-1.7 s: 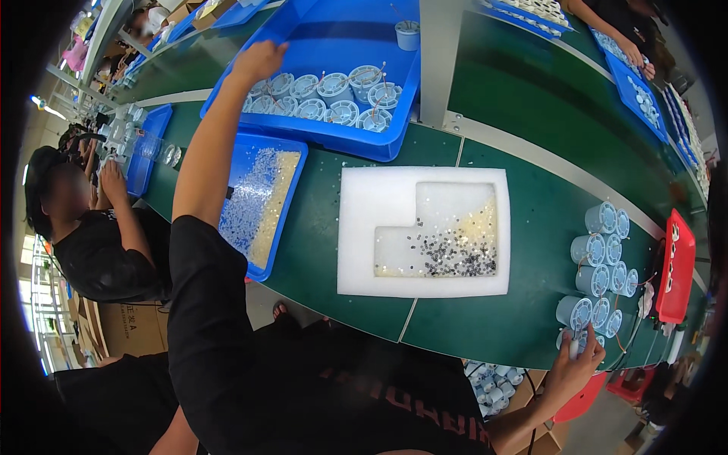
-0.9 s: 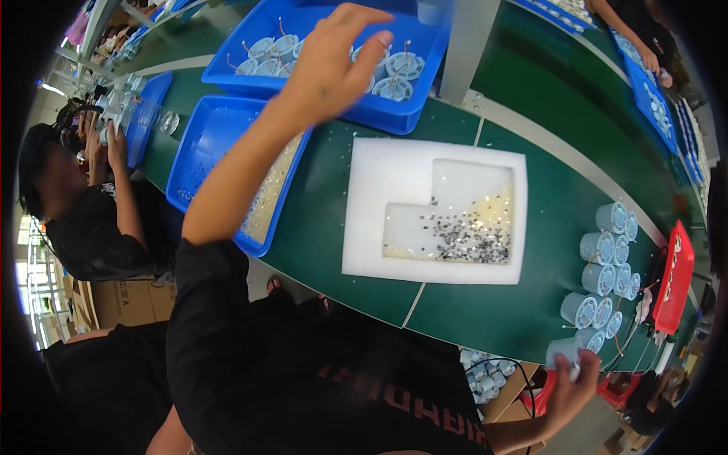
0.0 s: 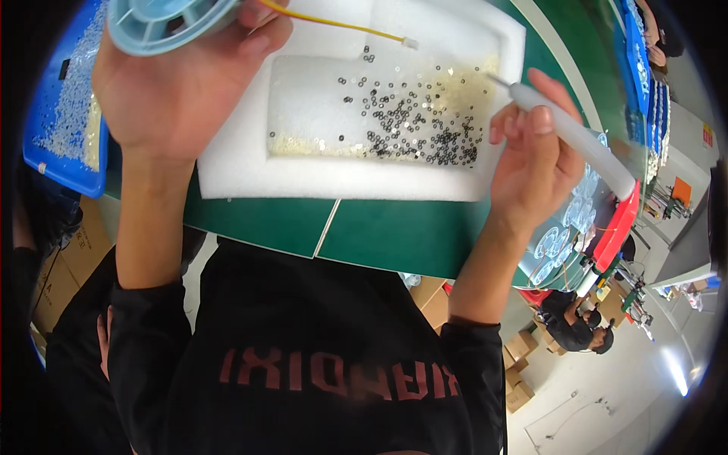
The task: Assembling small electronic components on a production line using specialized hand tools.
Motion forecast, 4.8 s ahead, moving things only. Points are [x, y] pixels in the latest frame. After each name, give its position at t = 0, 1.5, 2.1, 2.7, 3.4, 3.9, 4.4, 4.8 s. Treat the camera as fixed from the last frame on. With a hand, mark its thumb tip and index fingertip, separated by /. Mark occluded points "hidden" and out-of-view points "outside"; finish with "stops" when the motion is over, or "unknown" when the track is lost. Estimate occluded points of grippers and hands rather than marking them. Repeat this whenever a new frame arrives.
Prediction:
white pen-shaped tool with metal tip: [565, 130] [524, 97] [510, 151] [449, 136] [464, 98] [511, 137] [484, 132] [424, 116]
light blue wired fan housing: [171, 16] [166, 15] [177, 17] [188, 29] outside outside [339, 9] [337, 27]
right hand: [530, 114]/[527, 75] [474, 65]/[487, 70] [452, 124]/[475, 99] [407, 120]/[416, 95] [469, 93]/[498, 86] [501, 150]/[556, 154] [455, 137]/[522, 139] [415, 140]/[452, 105]

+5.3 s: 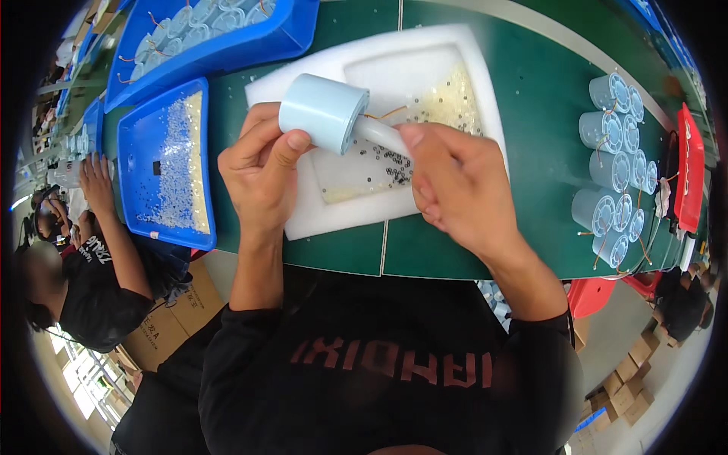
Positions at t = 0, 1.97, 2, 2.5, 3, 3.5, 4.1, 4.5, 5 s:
white pen-shaped tool with metal tip: [384, 136] [593, 146] [593, 144] [629, 176] [415, 191] [426, 178] [419, 168] [416, 165] [441, 155]
light blue wired fan housing: [323, 113] outside outside hidden hidden hidden hidden hidden hidden
light blue wired fan housing: [601, 130] [590, 133] [590, 132] [555, 90] [276, 99] [285, 110] [290, 110] [291, 108] [286, 105]
left hand: [302, 141]/[307, 121] outside outside outside [221, 111]/[275, 67] [205, 111]/[273, 65] [211, 113]/[275, 68] [212, 114]/[276, 70] [225, 123]/[283, 94]
right hand: [398, 159]/[395, 138] [598, 164]/[609, 139] [597, 160]/[607, 139] [566, 148]/[583, 120] [429, 202]/[409, 169] [438, 189]/[419, 160] [425, 175]/[410, 149] [428, 174]/[407, 146] [443, 163]/[431, 134]

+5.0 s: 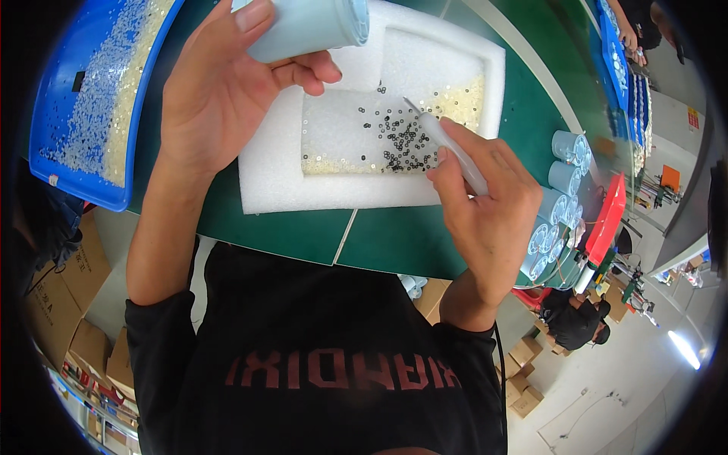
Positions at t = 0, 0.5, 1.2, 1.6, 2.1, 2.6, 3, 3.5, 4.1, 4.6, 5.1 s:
white pen-shaped tool with metal tip: [449, 149] [449, 146] [510, 89] [497, 94] [502, 109] [458, 143] [454, 125] [495, 163] [473, 135] [459, 134] [459, 132]
light blue wired fan housing: [305, 25] [303, 25] [284, 14] [252, 9] [256, 21] [290, 34] [305, 23] [351, 68] [327, 34] [346, 34] [355, 36]
left hand: [227, 9]/[314, 10] [231, 12]/[314, 10] [194, 17]/outside [175, 22]/[272, 1] [167, 21]/outside [186, 18]/[294, 2] [187, 27]/outside [285, 60]/[324, 46] [241, 34]/[298, 16] [240, 31]/[311, 20] [250, 39]/[321, 19]
right hand: [447, 158]/[448, 125] [451, 154]/[452, 120] [517, 80]/[511, 67] [470, 85]/[478, 80] [463, 102]/[485, 92] [418, 138]/[444, 124] [420, 128]/[479, 100] [473, 159]/[541, 170] [452, 136]/[505, 128] [439, 136]/[493, 125] [429, 134]/[480, 119]

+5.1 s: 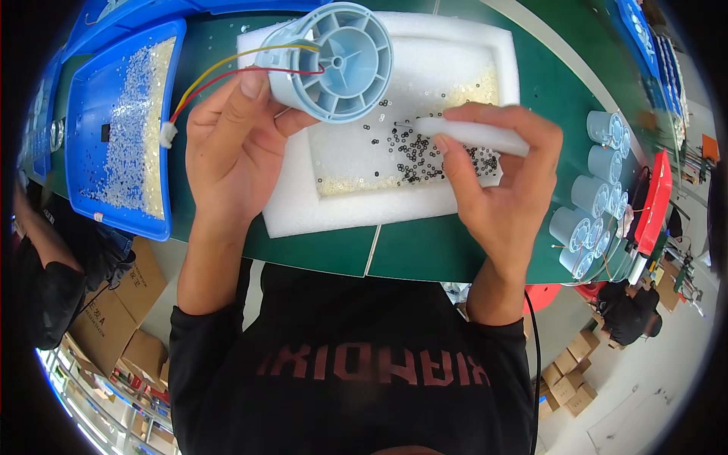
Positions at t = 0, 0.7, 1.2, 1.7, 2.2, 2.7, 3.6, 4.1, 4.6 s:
white pen-shaped tool with metal tip: [466, 134] [494, 127] [492, 148] [439, 166] [390, 149] [384, 224] [528, 189] [573, 248] [526, 121]
light blue wired fan housing: [326, 64] [329, 69] [347, 92] [340, 100] [336, 110] [357, 127] hidden hidden hidden
light blue wired fan housing: [570, 227] [570, 227] [570, 227] [570, 227] [570, 227] [570, 227] [570, 227] [566, 223] [309, 66]
left hand: [230, 93]/[288, 57] [253, 89]/[293, 58] [292, 100]/[324, 79] [299, 120]/[314, 96] [309, 137]/[314, 102] [337, 157]/[363, 91] unknown
right hand: [438, 140]/[485, 118] [481, 126]/[527, 111] [464, 159]/[541, 154] [421, 178]/[448, 150] [394, 187]/[392, 167] [409, 209]/[386, 151] [518, 198]/[541, 163] [562, 232]/[571, 230] [509, 178]/[521, 83]

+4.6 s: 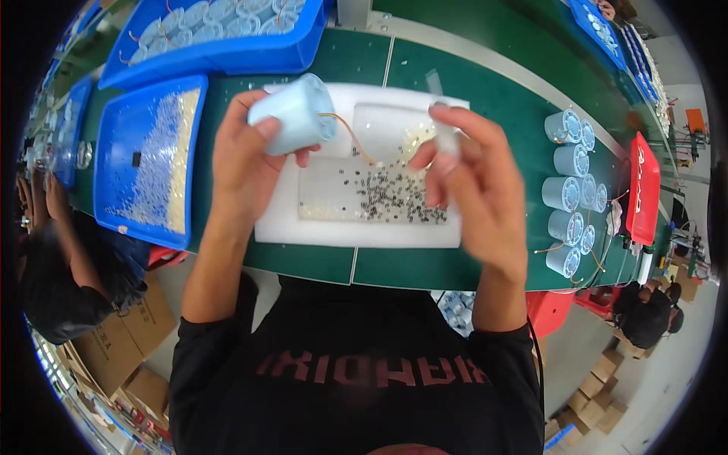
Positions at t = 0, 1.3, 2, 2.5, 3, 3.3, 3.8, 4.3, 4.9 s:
white pen-shaped tool with metal tip: [444, 127] [439, 177] [416, 184] [422, 183] [399, 182] [365, 176] [353, 165] [392, 242] [518, 203]
light blue wired fan housing: [293, 115] [287, 124] [288, 116] [309, 131] [321, 138] [326, 147] [310, 141] [329, 151] outside
left hand: [274, 123]/[281, 93] [223, 123]/[266, 95] [227, 120]/[269, 96] [272, 131]/[289, 113] [291, 138]/[306, 135] [306, 155]/[309, 148] [292, 163]/[282, 113] [318, 178]/[331, 124] outside
right hand: [438, 172]/[436, 102] [403, 170]/[414, 162] [413, 193]/[427, 166] [411, 188]/[412, 164] [390, 187]/[389, 161] [369, 191]/[371, 169] [358, 187]/[367, 168] [374, 224]/[341, 177] [512, 222]/[523, 179]

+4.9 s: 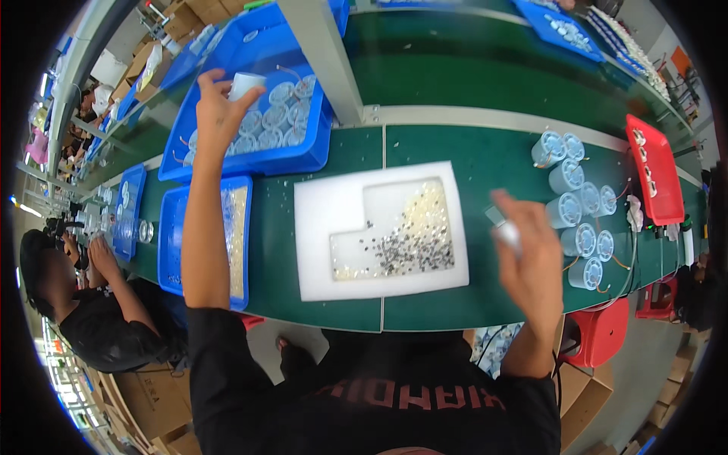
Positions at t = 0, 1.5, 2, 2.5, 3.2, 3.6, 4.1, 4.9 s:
white pen-shaped tool with metal tip: [505, 230] [562, 204] [545, 189] [395, 213] [438, 220] [431, 227] [404, 245] [392, 248]
light blue wired fan housing: [563, 210] [551, 201] [528, 192] [329, 218] [305, 221] stops
left hand: [260, 94]/[232, 78] [334, 259]/[342, 221] [345, 244]/[357, 212] [328, 227]/[338, 187] [266, 207]/[304, 194] [267, 208]/[306, 192] [270, 216]/[307, 196] [268, 210]/[306, 191]
right hand: [507, 249]/[501, 207] [549, 212]/[572, 200] [519, 195]/[546, 176] [404, 229]/[398, 179] [415, 231]/[419, 215] [410, 233]/[411, 219] [381, 251]/[382, 236] [395, 257]/[396, 234]

